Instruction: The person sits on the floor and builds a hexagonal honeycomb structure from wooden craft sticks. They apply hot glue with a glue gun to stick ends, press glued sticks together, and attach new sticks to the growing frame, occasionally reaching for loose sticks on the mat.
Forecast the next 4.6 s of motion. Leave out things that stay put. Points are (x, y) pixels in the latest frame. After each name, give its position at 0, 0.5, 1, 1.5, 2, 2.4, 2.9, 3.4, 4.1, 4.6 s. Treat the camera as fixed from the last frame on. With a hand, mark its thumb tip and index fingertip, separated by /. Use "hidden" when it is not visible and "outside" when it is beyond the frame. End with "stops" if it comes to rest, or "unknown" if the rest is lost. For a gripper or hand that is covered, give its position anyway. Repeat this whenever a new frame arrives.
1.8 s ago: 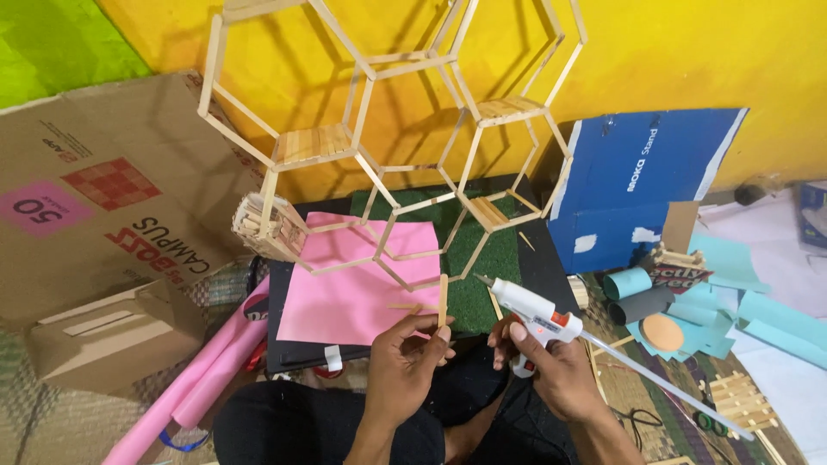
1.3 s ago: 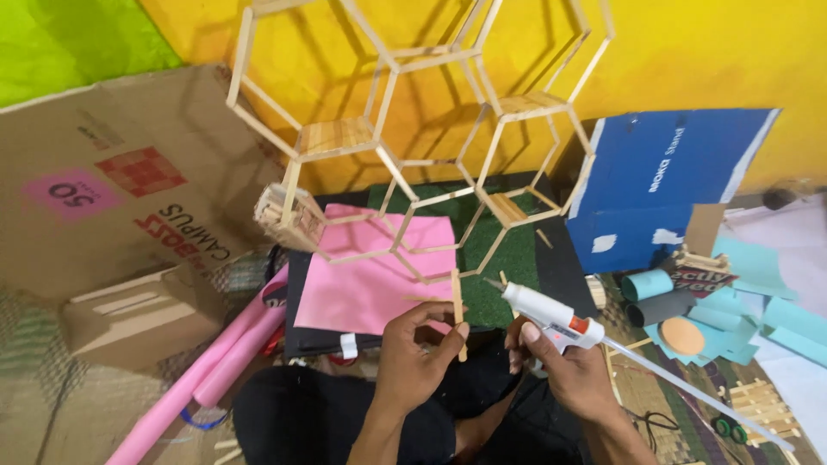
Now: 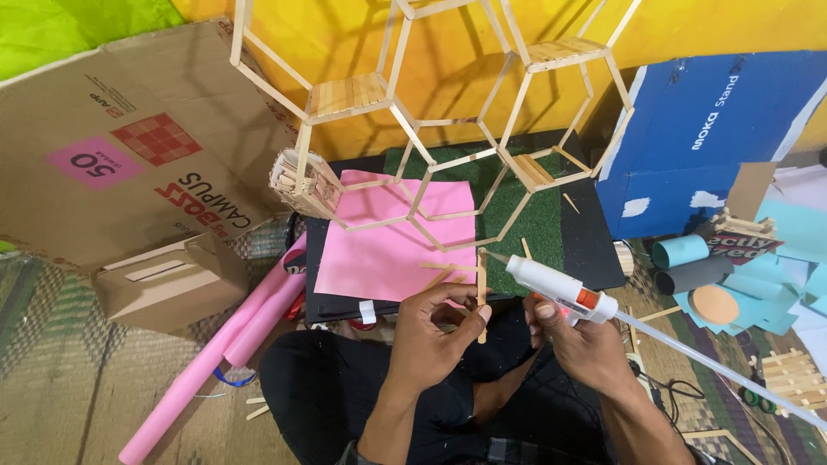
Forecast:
white hot glue gun: (565, 292) (557, 293) (568, 309) (536, 326) (536, 327) (538, 326) (681, 284) (720, 298) (763, 342) (564, 341)
wooden craft stick: (482, 296) (483, 299) (455, 265) (442, 252) (442, 252) (446, 253) (495, 277) (562, 251) (540, 256) (540, 256)
left hand: (488, 315)/(489, 295) (488, 316)/(489, 296) (460, 289)/(462, 278) (451, 272)/(451, 257) (451, 273)/(450, 257) (455, 274)/(454, 259) (491, 293)/(491, 283) (559, 265)/(552, 263) (424, 281)/(423, 274) (410, 293)/(414, 293)
right hand: (538, 305)/(527, 313) (533, 305)/(525, 315) (549, 327)/(530, 311) (511, 344)/(517, 341) (511, 344)/(521, 342) (513, 343)/(522, 344) (696, 282)/(656, 275) (727, 297)/(704, 283) (782, 330)/(755, 322) (531, 364)/(530, 351)

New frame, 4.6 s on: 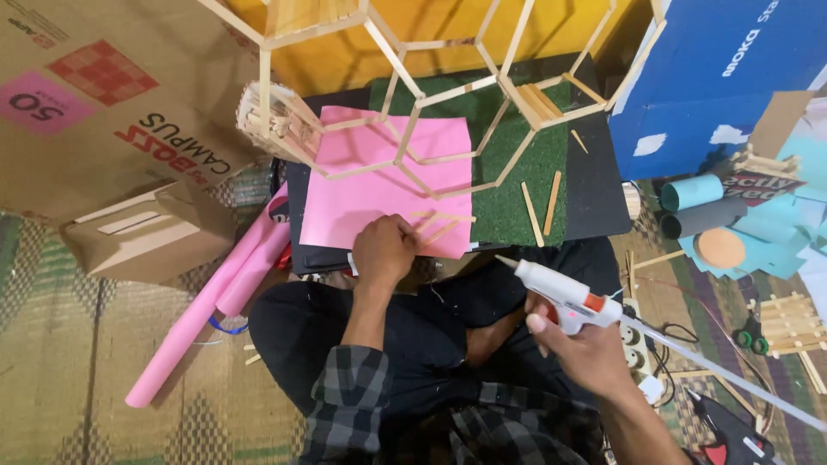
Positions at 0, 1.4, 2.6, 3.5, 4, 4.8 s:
white hot glue gun: (570, 297) (534, 278) (528, 272) (534, 281) (499, 308) (495, 305)
wooden craft stick: (421, 226) (433, 272) (431, 279) (418, 257) (407, 241) (405, 240)
left hand: (405, 243)/(409, 243) (445, 289)/(443, 273) (442, 286)/(440, 272) (428, 266)/(426, 256) (423, 250)/(419, 244) (422, 247)/(417, 241)
right hand: (532, 320)/(532, 307) (511, 282)/(516, 326) (509, 277)/(515, 321) (520, 294)/(508, 301) (479, 320)/(481, 325) (474, 320)/(479, 323)

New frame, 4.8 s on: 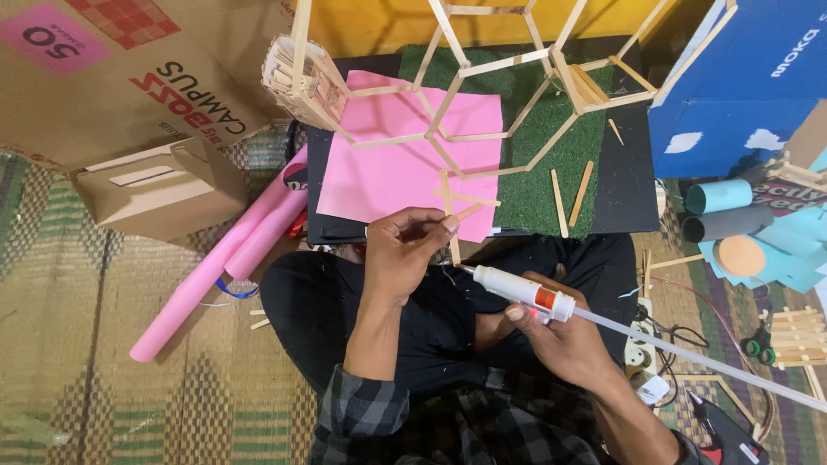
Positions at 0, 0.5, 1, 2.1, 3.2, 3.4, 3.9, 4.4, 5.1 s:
white hot glue gun: (527, 294) (519, 290) (522, 290) (627, 268) (675, 265) (610, 260) (560, 252) stops
wooden craft stick: (450, 218) (448, 219) (446, 219) (442, 218) (414, 200) (412, 200) stops
wooden craft stick: (468, 212) (468, 212) (468, 212) (468, 212) (468, 212) (468, 212) (475, 253) (483, 261) (480, 261)
left hand: (454, 227)/(448, 220) (452, 228)/(446, 221) (456, 225)/(443, 217) (440, 229)/(437, 218) (389, 198)/(388, 196) (445, 217)/(443, 215) (465, 252)/(464, 247) (472, 266)/(473, 256) (470, 266)/(472, 255)
right hand: (504, 308)/(507, 311) (500, 303)/(504, 306) (497, 306)/(504, 318) (627, 267)/(587, 263) (677, 264)/(643, 253) (620, 252)/(575, 273) (557, 252)/(535, 275) (554, 252)/(543, 293) (547, 257)/(544, 300)

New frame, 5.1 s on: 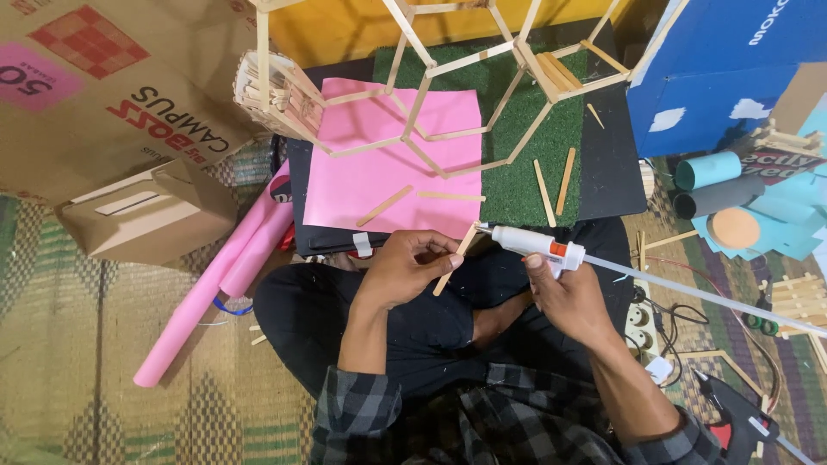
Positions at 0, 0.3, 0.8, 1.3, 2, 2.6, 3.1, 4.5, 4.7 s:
white hot glue gun: (540, 247) (540, 247) (541, 247) (508, 286) (503, 283) (499, 281) (559, 264) (601, 126) (601, 131)
wooden craft stick: (456, 260) (456, 263) (452, 259) (445, 230) (444, 229) (442, 229) (437, 224) (470, 260) (498, 245)
left hand: (456, 264)/(457, 254) (457, 266)/(457, 257) (453, 263)/(453, 251) (444, 234)/(442, 221) (444, 231)/(442, 221) (443, 231)/(440, 221) (440, 225)/(435, 216) (472, 261)/(468, 253) (500, 246)/(494, 240)
right hand: (531, 249)/(532, 292) (530, 250)/(531, 291) (539, 248)/(524, 283) (494, 295)/(502, 306) (485, 295)/(503, 306) (483, 289)/(498, 304) (548, 269)/(546, 294) (619, 145)/(627, 148) (548, 258)/(537, 246)

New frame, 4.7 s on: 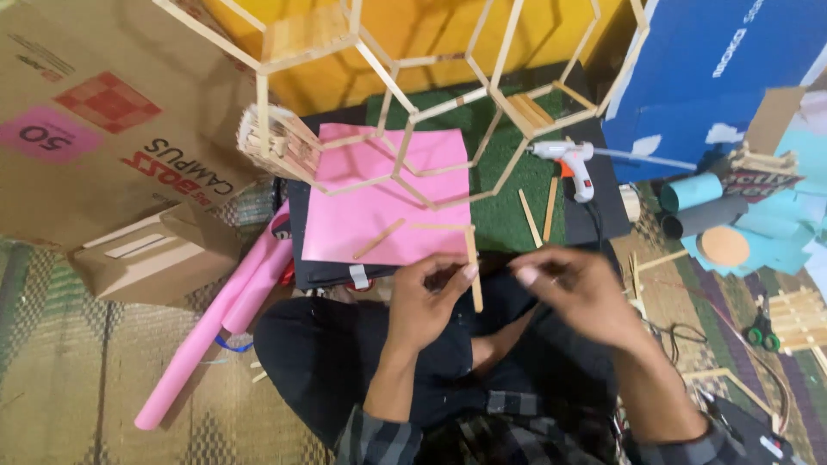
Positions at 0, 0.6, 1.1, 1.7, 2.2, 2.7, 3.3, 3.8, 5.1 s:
wooden craft stick: (474, 269) (508, 266) (542, 254) (569, 234) (578, 82) (543, 94) (539, 107) stops
left hand: (478, 270)/(472, 265) (507, 267)/(503, 260) (546, 255)/(546, 250) (503, 264)/(506, 249) (414, 248)/(409, 233) (483, 155)/(481, 146) (506, 125)/(495, 127) (508, 131)/(495, 124) (509, 123)/(499, 127)
right hand: (524, 280)/(513, 269) (521, 265)/(512, 273) (547, 262)/(544, 264) (581, 241)/(580, 237) (599, 95)/(601, 77) (556, 102)/(566, 90) (552, 111)/(559, 103) (555, 115)/(560, 110) (562, 103)/(559, 94)

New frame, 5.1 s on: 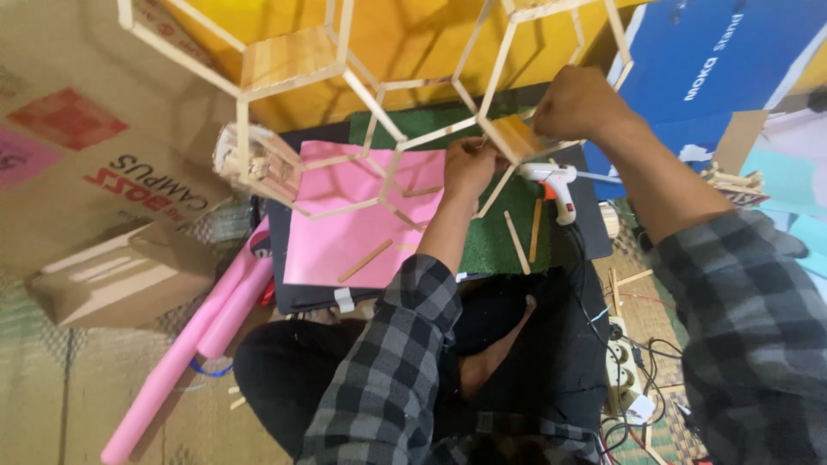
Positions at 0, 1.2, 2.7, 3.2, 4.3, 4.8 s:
wooden craft stick: (366, 261) (515, 224) (543, 140) stops
left hand: (494, 143)/(484, 146) (505, 234)/(500, 224) (520, 143)/(516, 160) (522, 147)/(513, 160) (481, 187)/(484, 180) (424, 311)/(424, 299)
right hand: (546, 125)/(543, 115) (562, 206)/(551, 208) (561, 137)/(554, 139) (559, 135)/(553, 139) (602, 161)/(611, 147) (547, 249)/(554, 250)

